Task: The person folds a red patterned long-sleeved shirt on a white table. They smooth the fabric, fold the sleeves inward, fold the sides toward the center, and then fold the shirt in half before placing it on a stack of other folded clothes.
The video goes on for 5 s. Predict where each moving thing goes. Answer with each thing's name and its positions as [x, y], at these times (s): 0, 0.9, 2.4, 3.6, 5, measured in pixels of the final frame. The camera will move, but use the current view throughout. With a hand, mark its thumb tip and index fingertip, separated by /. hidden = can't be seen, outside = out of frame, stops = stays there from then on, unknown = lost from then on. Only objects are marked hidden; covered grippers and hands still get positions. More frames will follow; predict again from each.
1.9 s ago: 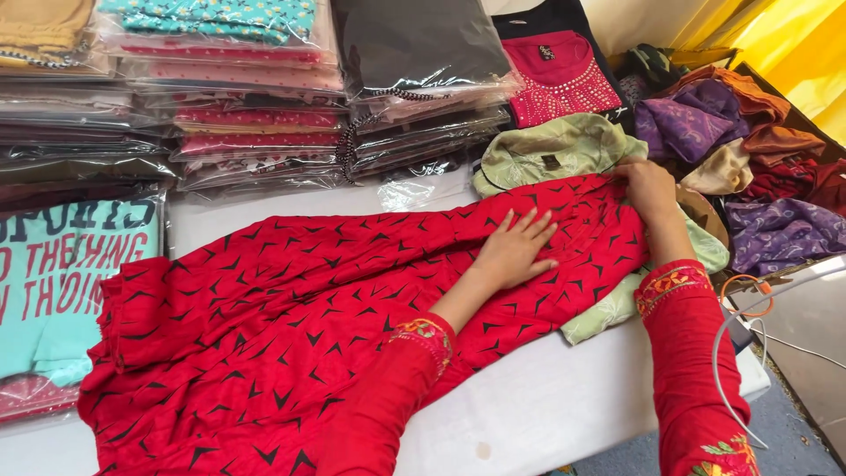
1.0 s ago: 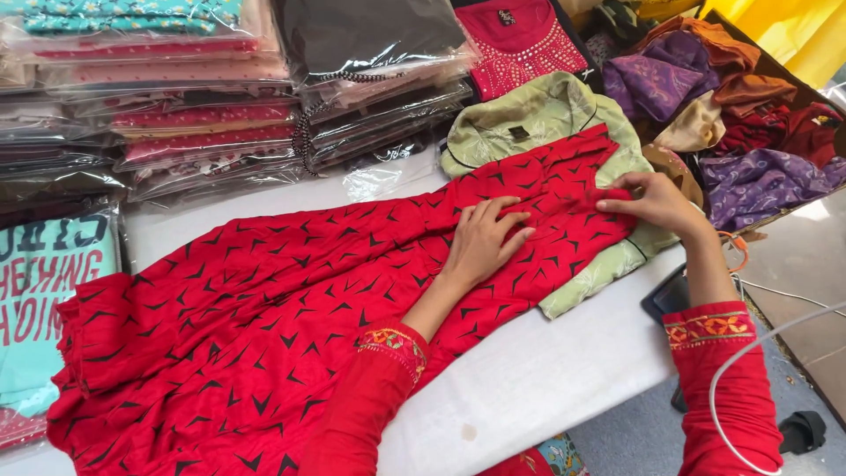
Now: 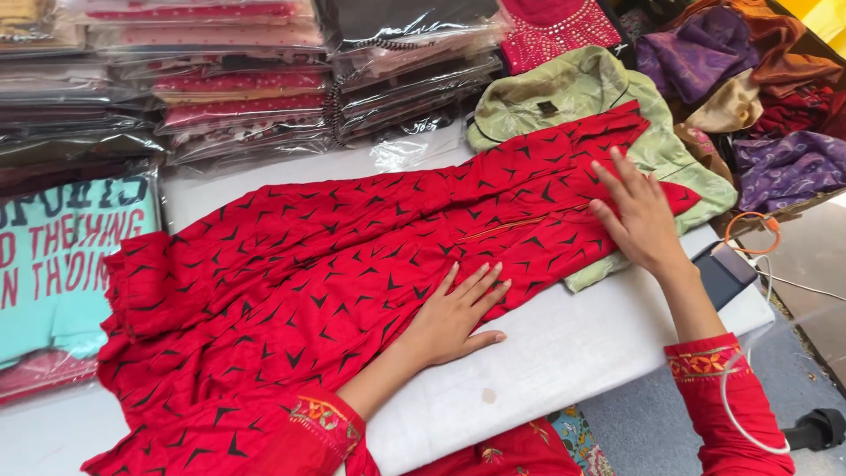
red shirt with black chevron pattern: [377, 264] [381, 276] [430, 252] [423, 248] [435, 248]
left hand: [504, 337]/[507, 281] outside [325, 428]/[273, 369] [272, 399]/[266, 360] [259, 335]/[256, 302]
right hand: [605, 194]/[610, 158] [529, 154]/[543, 133] [312, 288]/[307, 280] [349, 274]/[312, 264] [336, 203]/[323, 202]

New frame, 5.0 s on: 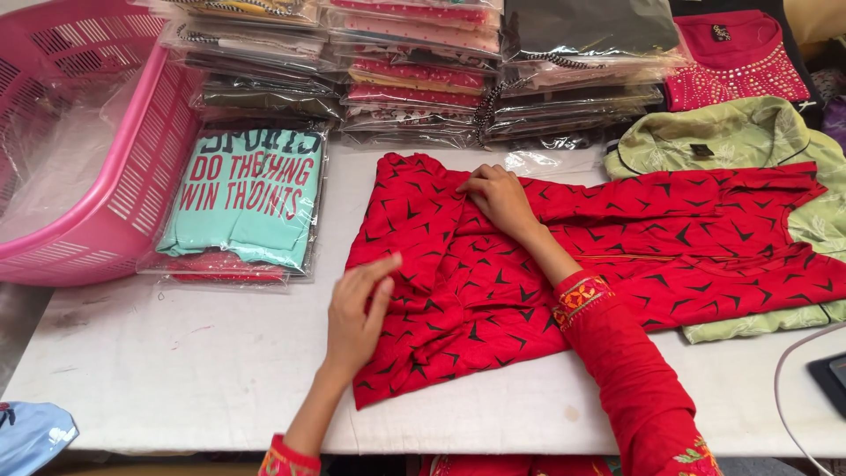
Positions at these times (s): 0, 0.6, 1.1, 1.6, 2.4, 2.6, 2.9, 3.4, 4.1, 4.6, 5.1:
red shirt with black chevron pattern: [555, 258] [543, 251] [544, 247] [550, 253] [553, 254] [555, 255] [556, 258] [563, 250] [531, 263] [505, 262] [504, 258]
left hand: [395, 288]/[398, 259] [403, 180]/[403, 152] [375, 125]/[369, 125] [408, 271]/[392, 231] [494, 364]/[497, 328] [470, 356]/[437, 321] [448, 378]/[411, 342] [496, 351]/[486, 307] [286, 395]/[279, 387] [315, 389]/[302, 347] [291, 313]/[282, 300]
right hand: [471, 195]/[461, 191] [408, 183]/[408, 159] [390, 171]/[403, 148] [419, 200]/[403, 139] [430, 186]/[382, 163] [395, 211]/[362, 217] [401, 198]/[392, 191] [407, 217]/[386, 188] [455, 204]/[445, 183] [427, 355]/[424, 320] [436, 313]/[431, 298]

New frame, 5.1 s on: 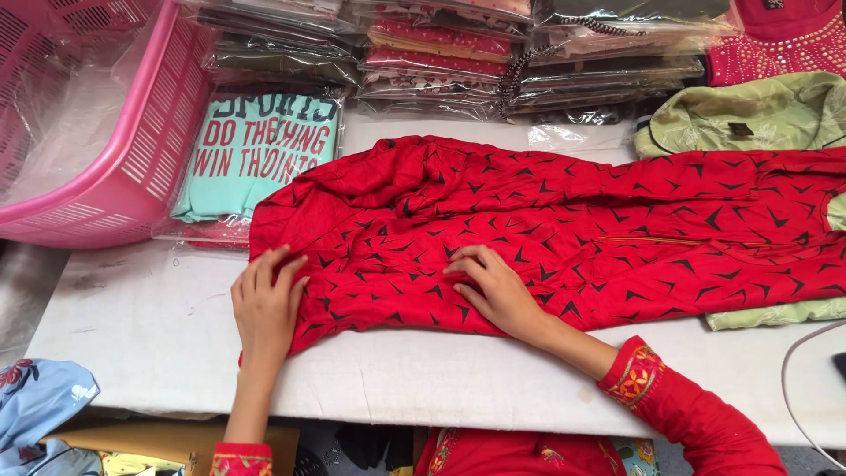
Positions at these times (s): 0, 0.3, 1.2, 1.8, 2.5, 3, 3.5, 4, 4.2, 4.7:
left hand: [309, 286]/[301, 272] [290, 348]/[298, 308] [337, 345]/[328, 298] [324, 287]/[316, 278] [289, 310]/[281, 278] [410, 177]/[411, 129] [317, 120]/[309, 87] [296, 152]/[320, 131] [294, 210]/[299, 197] [365, 202]/[354, 163]
right hand: [455, 291]/[450, 277] [446, 347]/[426, 304] [445, 360]/[424, 306] [457, 274]/[466, 264] [453, 318]/[434, 276] [506, 193]/[513, 146] [512, 199]/[514, 158] [540, 187]/[528, 163] [521, 231]/[509, 200] [517, 232]/[510, 192]

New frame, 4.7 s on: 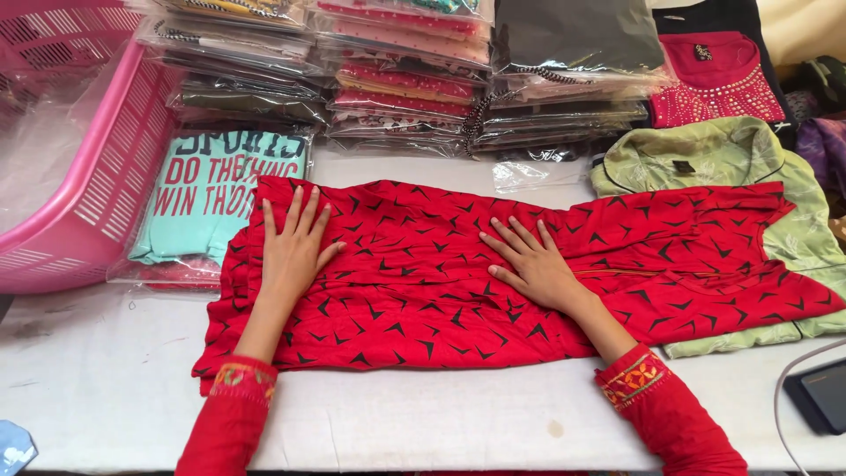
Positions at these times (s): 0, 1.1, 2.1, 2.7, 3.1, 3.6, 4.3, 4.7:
red shirt with black chevron pattern: [496, 278] [542, 270] [567, 269] [557, 268] [466, 268] [518, 267] [540, 266] [540, 263]
left hand: [339, 242]/[328, 203] [379, 308]/[368, 277] [395, 296]/[365, 264] [396, 243]/[398, 241] [312, 222]/[324, 219] [496, 235]/[485, 207] [467, 353]/[481, 323] [454, 326]/[481, 304]
right hand: [492, 269]/[484, 230] [390, 187]/[370, 173] [424, 243]/[433, 201] [427, 226]/[448, 186] [350, 216]/[376, 183] [502, 191]/[487, 194] [541, 247]/[564, 208] [522, 354]/[495, 317]

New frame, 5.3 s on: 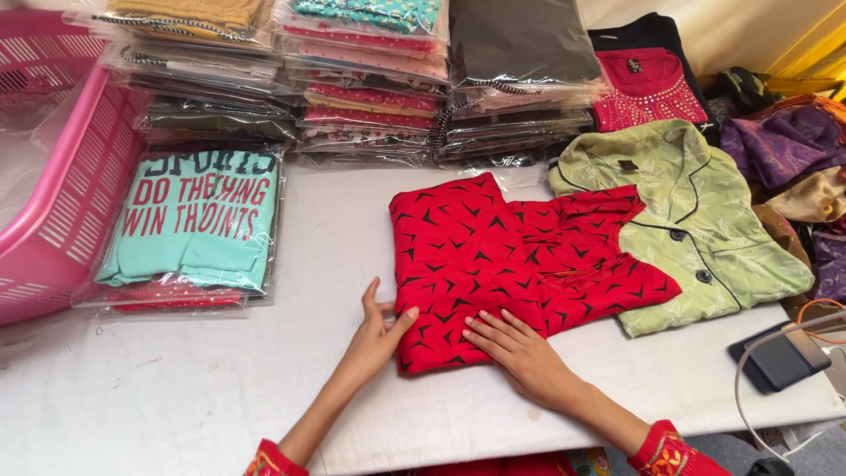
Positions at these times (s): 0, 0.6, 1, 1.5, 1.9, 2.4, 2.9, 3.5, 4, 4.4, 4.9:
red shirt with black chevron pattern: [506, 270] [456, 277] [450, 267] [439, 256] [431, 260] [426, 250] [409, 238] [407, 224] [408, 238] [428, 257] [436, 251]
left hand: [418, 311]/[384, 280] [360, 287]/[329, 238] [363, 283]/[331, 251] [381, 260]/[363, 216] [457, 363]/[441, 284] [428, 298]/[432, 294] [387, 257]/[364, 235] [358, 219]/[325, 194] [366, 246]/[307, 236] [379, 264]/[333, 224] [381, 265]/[345, 250]
right hand: [493, 362]/[467, 330] [454, 274]/[441, 247] [456, 207]/[463, 182] [488, 223]/[487, 194] [459, 231]/[443, 210] [532, 175]/[493, 196] [471, 228]/[471, 215] [449, 164]/[447, 169] [455, 192]/[476, 182] [487, 230]/[511, 207] [485, 213]/[503, 192]

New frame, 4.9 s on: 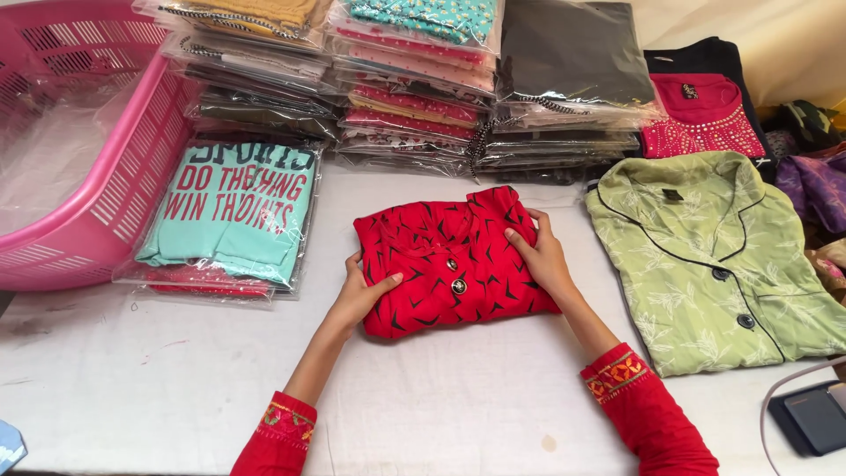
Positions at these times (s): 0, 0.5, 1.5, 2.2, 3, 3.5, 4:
red shirt with black chevron pattern: [453, 264] [467, 303] [465, 305] [468, 306] [470, 289] stops
left hand: [397, 273]/[362, 253] [404, 285]/[372, 249] [420, 339]/[410, 287] [381, 311]/[348, 288] [409, 284]/[388, 250] [442, 298]/[422, 252] [413, 294]/[381, 273]
right hand: [508, 231]/[527, 211] [522, 246]/[541, 216] [484, 284]/[486, 240] [534, 263]/[550, 241] [526, 253]/[537, 223] [489, 265]/[496, 226] [524, 262]/[551, 238]

